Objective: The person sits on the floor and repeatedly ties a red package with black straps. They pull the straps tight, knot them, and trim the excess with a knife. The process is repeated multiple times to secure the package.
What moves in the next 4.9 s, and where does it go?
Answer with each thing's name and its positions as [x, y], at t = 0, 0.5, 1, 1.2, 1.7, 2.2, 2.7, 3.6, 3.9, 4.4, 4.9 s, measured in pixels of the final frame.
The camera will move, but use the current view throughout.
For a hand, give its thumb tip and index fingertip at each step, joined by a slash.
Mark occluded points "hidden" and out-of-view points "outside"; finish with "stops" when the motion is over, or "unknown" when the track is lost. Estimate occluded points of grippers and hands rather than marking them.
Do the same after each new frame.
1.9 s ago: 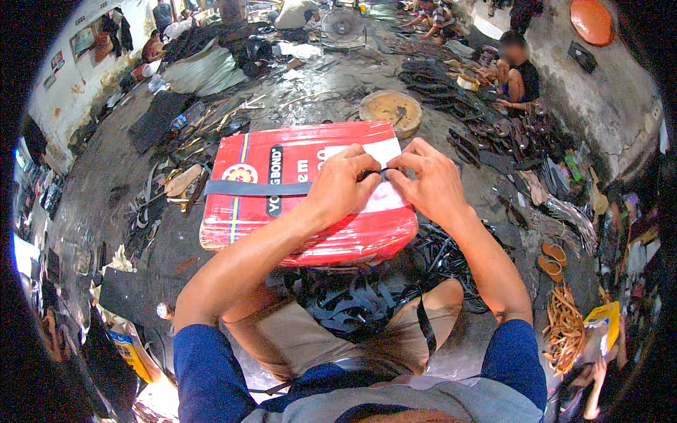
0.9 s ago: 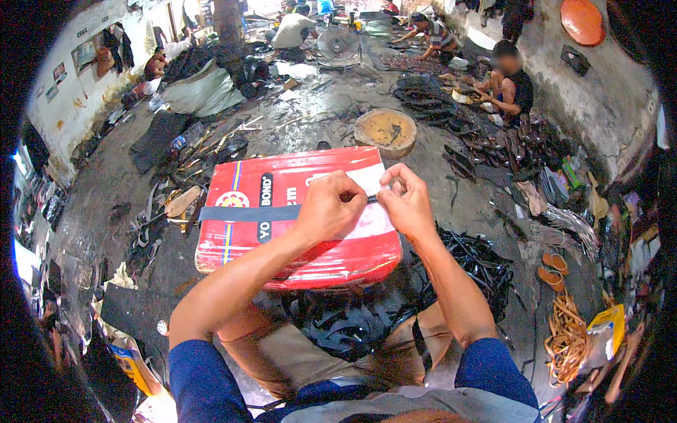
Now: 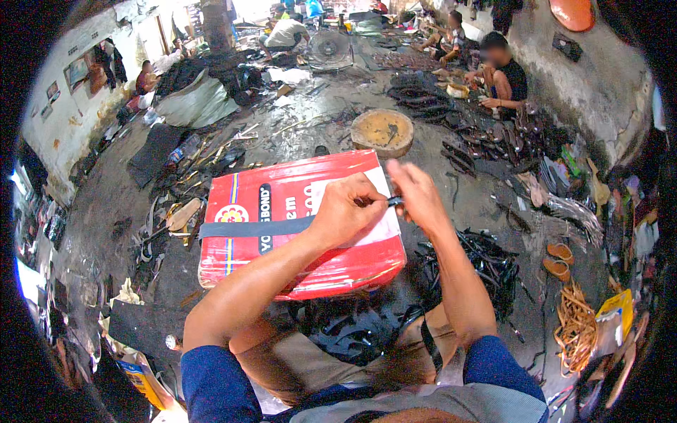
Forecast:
black strap: [288, 226] [279, 231] [382, 214] [384, 235] [388, 238] [441, 272] hidden hidden hidden hidden hidden
black strap: hidden hidden hidden hidden hidden hidden hidden [372, 289] [271, 230] [275, 223] [277, 223]
left hand: [379, 201]/[374, 204] [376, 205]/[377, 204] [377, 204]/[378, 201] [376, 203]/[376, 202] [367, 213]/[378, 203] [374, 228]/[387, 197] [385, 272]/[401, 250] [294, 341]/[290, 314] [170, 251]/[172, 260] [359, 214]/[356, 204] [362, 222]/[360, 213]
right hand: [387, 171]/[390, 182] [386, 207]/[386, 212] [393, 257]/[395, 261] [399, 272]/[401, 274] [409, 276]/[414, 276] [462, 244]/[461, 250] [380, 309]/[384, 304] [449, 254]/[451, 248] [383, 203]/[385, 202] [368, 211]/[373, 201] [376, 222]/[376, 213]

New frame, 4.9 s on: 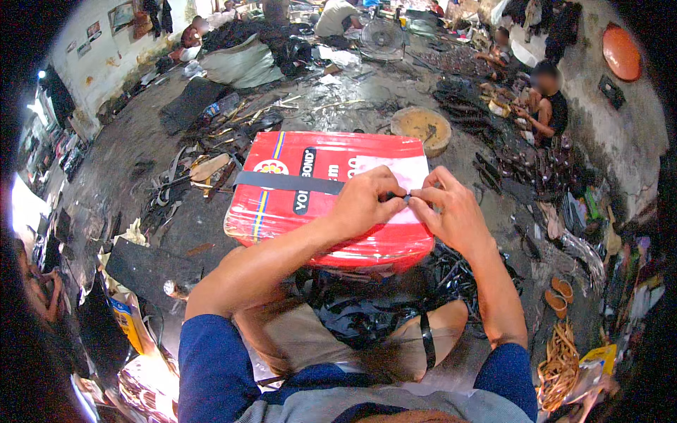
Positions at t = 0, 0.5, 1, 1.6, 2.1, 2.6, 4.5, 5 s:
black strap: [320, 185] [321, 182] [321, 183] [332, 184] [337, 183] [316, 193] hidden hidden
black strap: [427, 338] [427, 338] [427, 338] [427, 338] [427, 338] [427, 338] hidden [407, 323]
left hand: [401, 202]/[401, 194] [400, 204]/[399, 195] [398, 193]/[395, 192] [416, 194]/[416, 190] [423, 191]/[420, 191] [416, 190]/[416, 189] [420, 330]/[440, 313] [411, 342]/[419, 313]
right hand: [416, 205]/[418, 196] [417, 205]/[420, 194] [414, 197]/[418, 192] [426, 183]/[428, 197] [440, 164]/[435, 184] [414, 210]/[415, 217] [406, 336]/[409, 331] [408, 332]/[412, 328]

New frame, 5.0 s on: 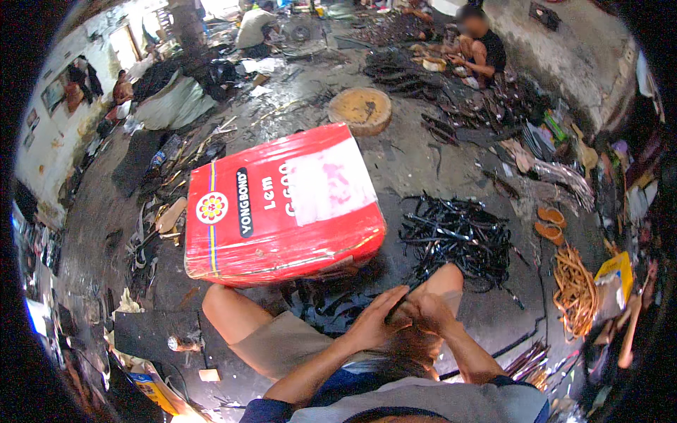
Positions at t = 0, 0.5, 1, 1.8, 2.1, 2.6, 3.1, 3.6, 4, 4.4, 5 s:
black strap: [400, 304] [314, 297] [237, 204] [259, 205] [260, 201] [250, 204] [256, 203] [263, 200] [272, 198] [270, 201] [364, 186]
left hand: [408, 322]/[405, 291] [256, 311]/[247, 304] [156, 232]/[152, 237] [343, 182]/[340, 173] [344, 183]/[342, 172] [349, 184]/[345, 173] [342, 180]/[340, 175] [349, 174]/[347, 172] [363, 170]/[359, 170] [354, 173]/[355, 171] [355, 173]/[356, 171]
right hand: [406, 311]/[408, 306] [388, 287]/[389, 285] [343, 185]/[342, 181] [358, 179]/[358, 166] [361, 179]/[356, 169] [363, 180]/[358, 167] [359, 173]/[358, 167] [360, 160]/[369, 173] [388, 154]/[377, 177] [360, 144]/[366, 153] [378, 232]/[381, 238]

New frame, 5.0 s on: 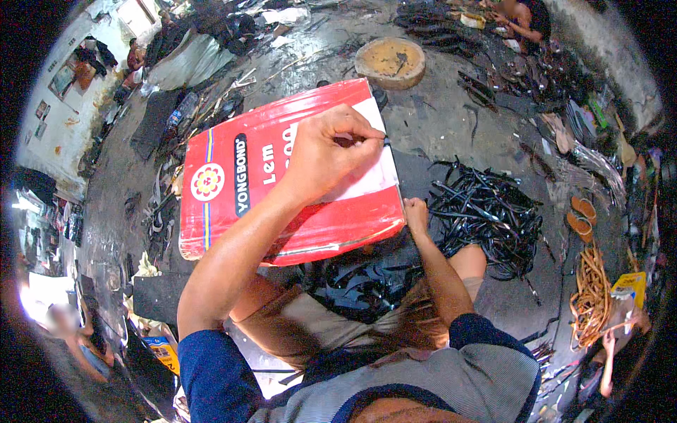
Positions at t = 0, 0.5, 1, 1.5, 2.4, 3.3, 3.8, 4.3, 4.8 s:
black strap: [389, 150] [399, 177] [412, 185] [507, 215] hidden hidden hidden hidden hidden
black strap: hidden hidden hidden hidden [356, 308] [261, 166] [261, 173] [264, 172] [264, 168]
left hand: [374, 141]/[376, 139] [376, 137]/[380, 134] [361, 154]/[386, 134] [401, 289]/[395, 272] [335, 320]/[334, 306] [359, 151]/[352, 134] [360, 161]/[353, 149] [356, 153]/[352, 150] [367, 148]/[365, 142]
right hand: [403, 197]/[407, 203] [413, 211]/[417, 215] [433, 217]/[437, 218] [562, 213]/[558, 215] [395, 315]/[397, 300] [368, 145]/[371, 127] [379, 160]/[378, 147] [375, 147]/[377, 141] [378, 137]/[394, 132]

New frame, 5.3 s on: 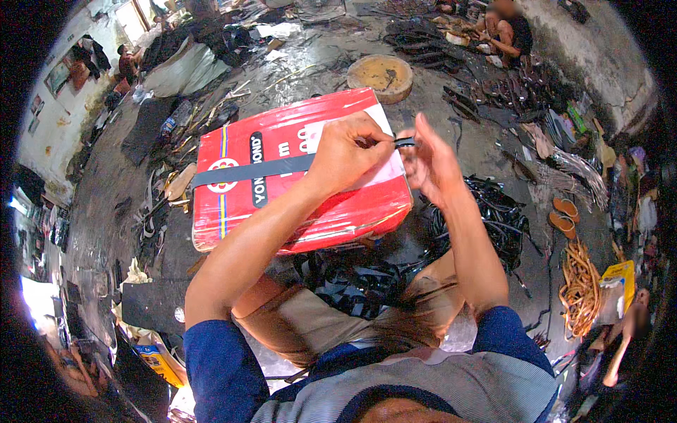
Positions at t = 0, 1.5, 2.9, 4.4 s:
black strap: [291, 165] [396, 176] hidden hidden
left hand: [387, 143]/[384, 144] [380, 143]/[384, 140] [408, 271]/[402, 256] [401, 294]/[391, 252]
right hand: [410, 118]/[404, 137] [436, 193]/[424, 198] [496, 176]/[508, 164] [433, 246]/[428, 224]

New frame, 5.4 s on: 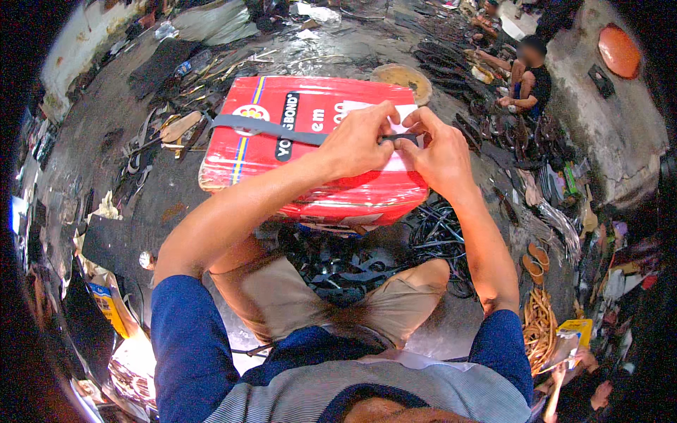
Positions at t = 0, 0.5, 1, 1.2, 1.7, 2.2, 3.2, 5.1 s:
black strap: [307, 137] [306, 142] [303, 140] [302, 141] [308, 140] [306, 143] [389, 186] [415, 232]
left hand: [393, 143]/[395, 124] [395, 155]/[393, 144] [392, 147]/[392, 144] [393, 146]/[392, 143] [405, 144]/[403, 141] [409, 143]/[407, 142] [403, 142]/[402, 143] [417, 212]/[413, 219]
right hand: [401, 143]/[409, 128] [414, 156]/[414, 144] [412, 150]/[415, 144] [407, 146]/[410, 142] [421, 137]/[420, 153] [414, 110]/[422, 121] [385, 220]/[386, 223] [423, 226]/[415, 235]

